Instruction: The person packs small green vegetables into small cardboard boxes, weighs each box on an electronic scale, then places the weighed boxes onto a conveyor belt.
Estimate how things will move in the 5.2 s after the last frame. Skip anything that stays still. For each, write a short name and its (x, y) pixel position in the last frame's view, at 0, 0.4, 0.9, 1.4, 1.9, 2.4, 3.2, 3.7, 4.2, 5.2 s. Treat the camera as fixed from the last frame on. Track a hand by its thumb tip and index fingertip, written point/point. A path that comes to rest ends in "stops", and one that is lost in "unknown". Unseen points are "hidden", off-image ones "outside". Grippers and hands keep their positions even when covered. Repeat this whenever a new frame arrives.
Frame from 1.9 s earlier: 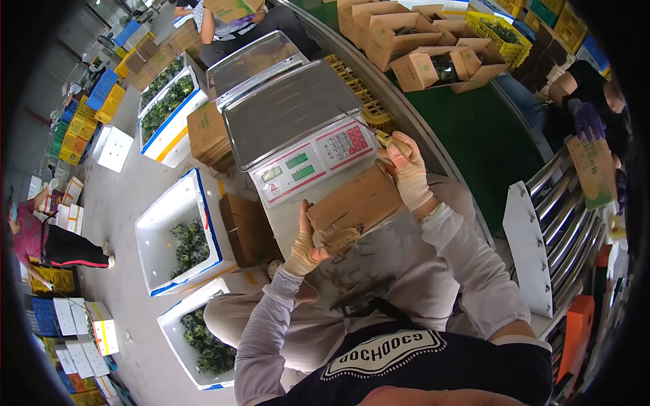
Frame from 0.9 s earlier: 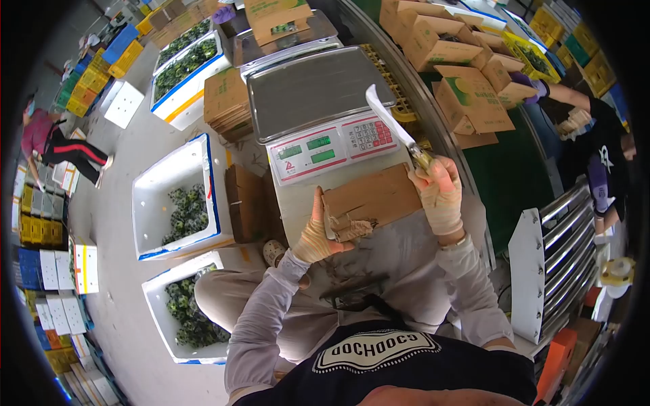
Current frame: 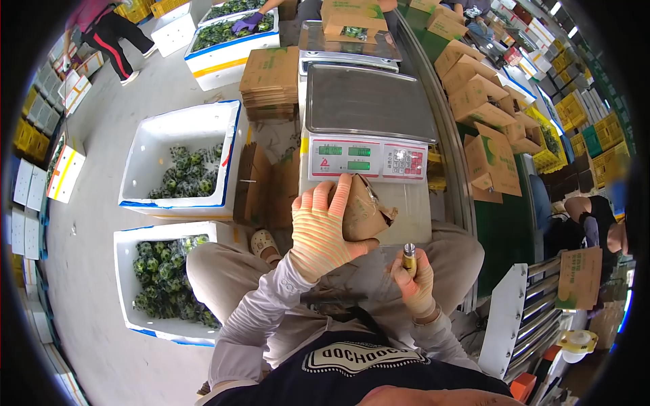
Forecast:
small torn cardboard box: (364, 210) (351, 213) (374, 207) (379, 208) (378, 207) (387, 206) (396, 199) (395, 198) (385, 198) (354, 216)
curved knife with yellowish handle: (409, 253) (466, 165) (443, 152) (436, 151) stops
left hand: (364, 244)/(346, 175) (330, 251)/(316, 179) (332, 196)/(348, 202) (345, 237)/(336, 225) (339, 235)/(335, 234) (355, 229)/(356, 221) (351, 226)/(353, 220) (338, 213)/(330, 211) (335, 231)/(337, 214) (334, 246)/(330, 235)
right hand: (396, 270)/(401, 255) (471, 167)/(464, 169) (450, 153)/(445, 151) (445, 145)/(442, 152) (441, 145)/(437, 153) (462, 135)/(461, 133) (359, 228)/(360, 218) (362, 225)/(364, 214) (358, 225)/(358, 211) (351, 238)/(348, 198)

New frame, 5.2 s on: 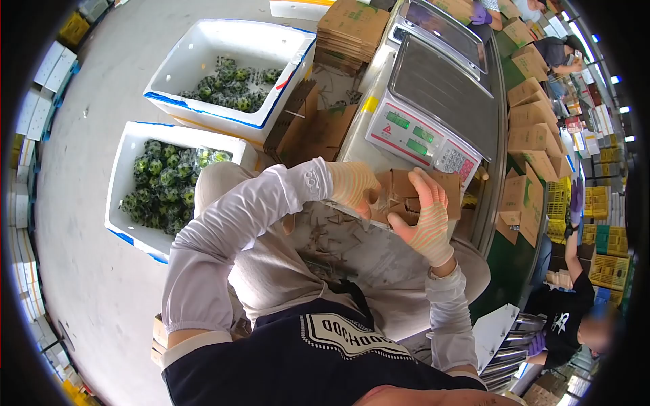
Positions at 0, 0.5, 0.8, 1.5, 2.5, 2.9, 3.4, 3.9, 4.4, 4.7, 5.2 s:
small torn cardboard box: (408, 194) (407, 195) (407, 195) (406, 195) (407, 195) (403, 194) (401, 195) (422, 193) stops
left hand: (375, 215)/(371, 202) (373, 213)/(372, 203) (371, 210)/(370, 204) (375, 217)/(376, 204) (369, 211)/(371, 196) (362, 175)/(365, 167) (377, 209)/(377, 201) (370, 195)/(373, 186) (363, 197)/(368, 178) (370, 203)/(372, 182) (365, 192)/(367, 184)

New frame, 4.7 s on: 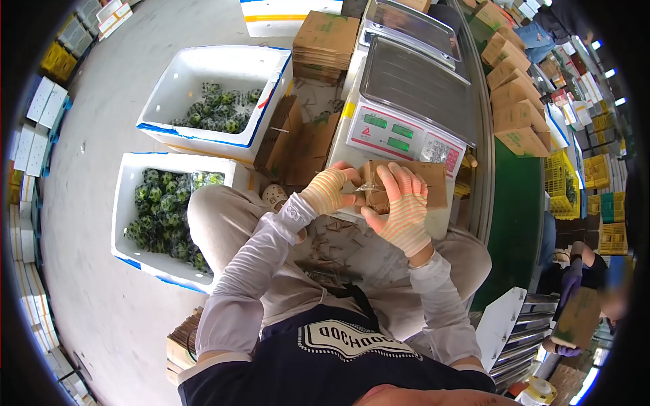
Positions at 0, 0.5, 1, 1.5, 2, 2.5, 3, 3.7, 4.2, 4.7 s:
curved knife with yellowish handle: (470, 158) (470, 158) (470, 158) (473, 151) (501, 169) (380, 256) (370, 241) (368, 237) (368, 232) (368, 231)
left hand: (356, 204)/(356, 184) (350, 194)/(351, 186) (348, 202)/(353, 179) (350, 207)/(352, 199) (346, 204)/(351, 200) (343, 192)/(356, 192) (344, 192)/(355, 196) (346, 198)/(356, 199) (352, 195)/(360, 192) (352, 193)/(354, 192)

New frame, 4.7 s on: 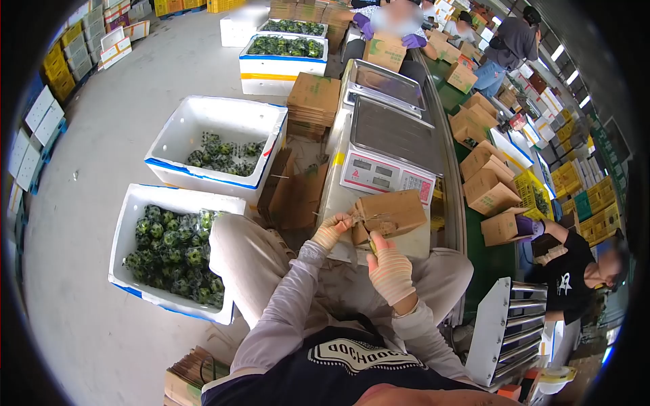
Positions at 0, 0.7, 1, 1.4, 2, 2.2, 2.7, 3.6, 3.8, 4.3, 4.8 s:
small torn cardboard box: (389, 215) (389, 215) (389, 215) (389, 215) (399, 206) (403, 202) (389, 208) (391, 211) (392, 211) (391, 211) (389, 207)
curved knife with yellowish handle: (370, 240) (461, 199) (444, 186) (443, 190) (443, 196) stops
strip of clear tape: hidden hidden hidden hidden hidden hidden (394, 207) (449, 199) (440, 216) (448, 209) hidden
left hand: (349, 220)/(351, 220) (331, 212)/(314, 202) (318, 192)/(299, 181) (357, 210)/(351, 206) (378, 211)/(376, 211) (385, 199)/(378, 199) (383, 225)/(388, 214) (381, 239)/(387, 215) (379, 236)/(388, 210) (376, 232)/(368, 215) (377, 230)/(380, 204)
right hand: (373, 259)/(375, 234) (467, 206)/(466, 197) (454, 194)/(452, 187) (444, 186)/(445, 176) (374, 218)/(383, 203) (382, 213)/(389, 205) (401, 198)/(401, 196) (462, 192)/(462, 191) (448, 212)/(450, 209) (484, 195)/(477, 190) (406, 223)/(408, 209)

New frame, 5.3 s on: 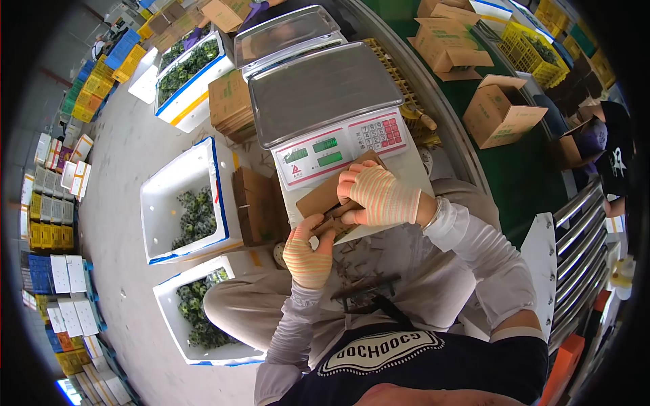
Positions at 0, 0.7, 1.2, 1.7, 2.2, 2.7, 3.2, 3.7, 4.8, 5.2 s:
small torn cardboard box: (335, 198) (337, 197) (337, 194) (339, 196) (348, 196) (349, 209) (350, 207) (331, 207) (339, 199) (338, 202)
strip of clear tape: hidden hidden hidden hidden hidden hidden hidden (383, 192) (409, 208) (377, 271)
left hand: (331, 234)/(320, 216) (332, 233)/(319, 215) (338, 229)/(334, 214) (332, 239)/(326, 222) (335, 232)/(333, 222) (356, 252)/(354, 218) (359, 239)/(371, 181) (329, 235)/(328, 179) (388, 246)/(370, 190) (359, 273)/(359, 272)
right hand: (350, 221)/(354, 201) (349, 214)/(353, 201) (354, 226)/(354, 203) (361, 223)/(356, 210) (416, 170)/(404, 138) (384, 215)/(391, 195) (390, 205)/(401, 207) (394, 197)/(405, 203) (431, 184)/(406, 194) (385, 261)/(384, 271)

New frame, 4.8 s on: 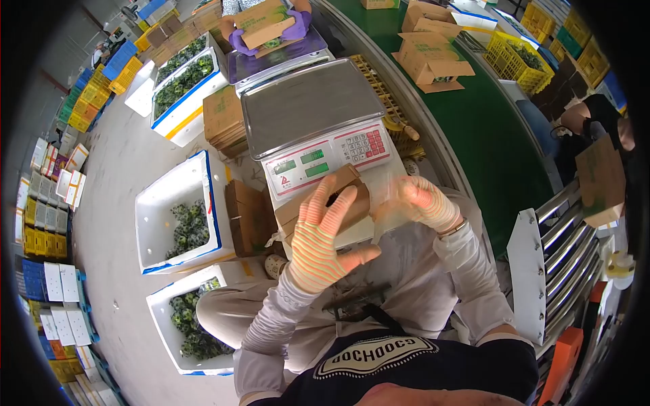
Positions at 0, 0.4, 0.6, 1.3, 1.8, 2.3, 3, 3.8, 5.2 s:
curved knife with yellowish handle: (406, 129) (406, 129) (406, 129) (406, 129) (399, 124) (406, 119) (372, 179) (315, 280) (422, 175)
strip of clear tape: (388, 208) (361, 271) hidden hidden hidden hidden hidden hidden hidden
scrap of clear tape: hidden (275, 238) (275, 238) (275, 238) (282, 238) (274, 241) (280, 242) (280, 241) (270, 261)
left hand: (369, 244)/(349, 191) (344, 273)/(344, 270) (303, 289)/(301, 286) (279, 270)/(270, 281) (285, 246)/(281, 229) (275, 253)/(276, 247) (278, 250)/(277, 249) (274, 245)/(274, 245) (250, 263)/(259, 268)
right hand: (407, 184)/(385, 196) (369, 262)/(369, 273) (403, 229)/(393, 251) (333, 253)/(339, 237) (401, 137)/(401, 120) (402, 122)/(408, 115) (396, 197)/(389, 195) (313, 290)/(313, 291) (404, 205)/(417, 177)

